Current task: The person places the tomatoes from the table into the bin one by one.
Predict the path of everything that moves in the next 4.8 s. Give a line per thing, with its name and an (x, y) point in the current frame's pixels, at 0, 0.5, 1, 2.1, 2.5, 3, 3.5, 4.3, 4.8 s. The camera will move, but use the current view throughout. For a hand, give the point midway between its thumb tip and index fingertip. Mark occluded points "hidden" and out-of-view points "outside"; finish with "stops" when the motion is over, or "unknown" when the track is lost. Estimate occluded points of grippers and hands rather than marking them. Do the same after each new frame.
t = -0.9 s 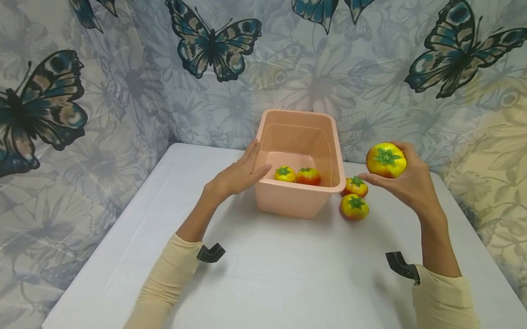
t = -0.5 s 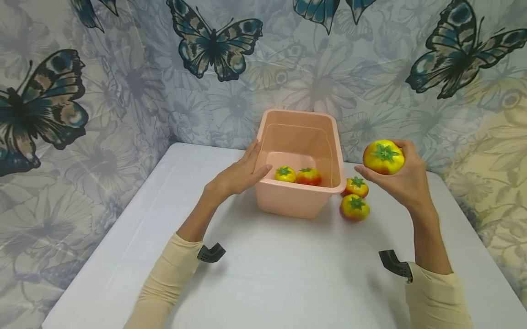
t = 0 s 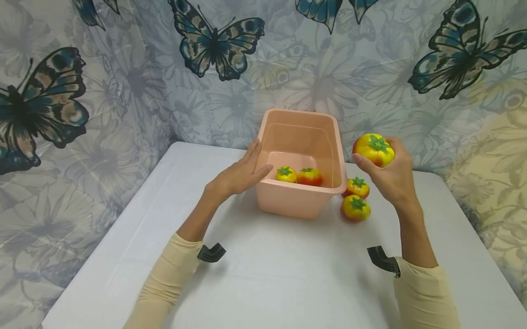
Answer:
yellow-red tomato with green stem: (373, 151) (350, 145) hidden hidden hidden hidden hidden hidden hidden
yellow-red tomato with green stem: (356, 208) (356, 208) (356, 208) (356, 208) (356, 208) (356, 208) (353, 211) (373, 175) (376, 171)
right hand: (374, 148) (356, 142) (342, 145) (368, 166) (369, 188) (368, 210) (366, 216) (376, 173) (376, 170)

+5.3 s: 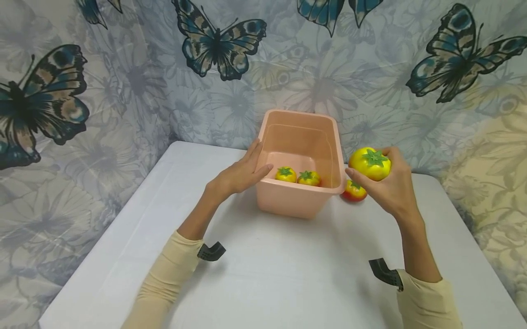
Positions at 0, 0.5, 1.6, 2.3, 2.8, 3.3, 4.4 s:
yellow-red tomato with green stem: (370, 164) (358, 151) (288, 177) stops
yellow-red tomato with green stem: (354, 190) (354, 190) (354, 190) (354, 190) (354, 190) (355, 189) (386, 157)
right hand: (371, 163) (361, 149) (347, 147) (361, 163) (370, 177) (366, 192) (387, 155)

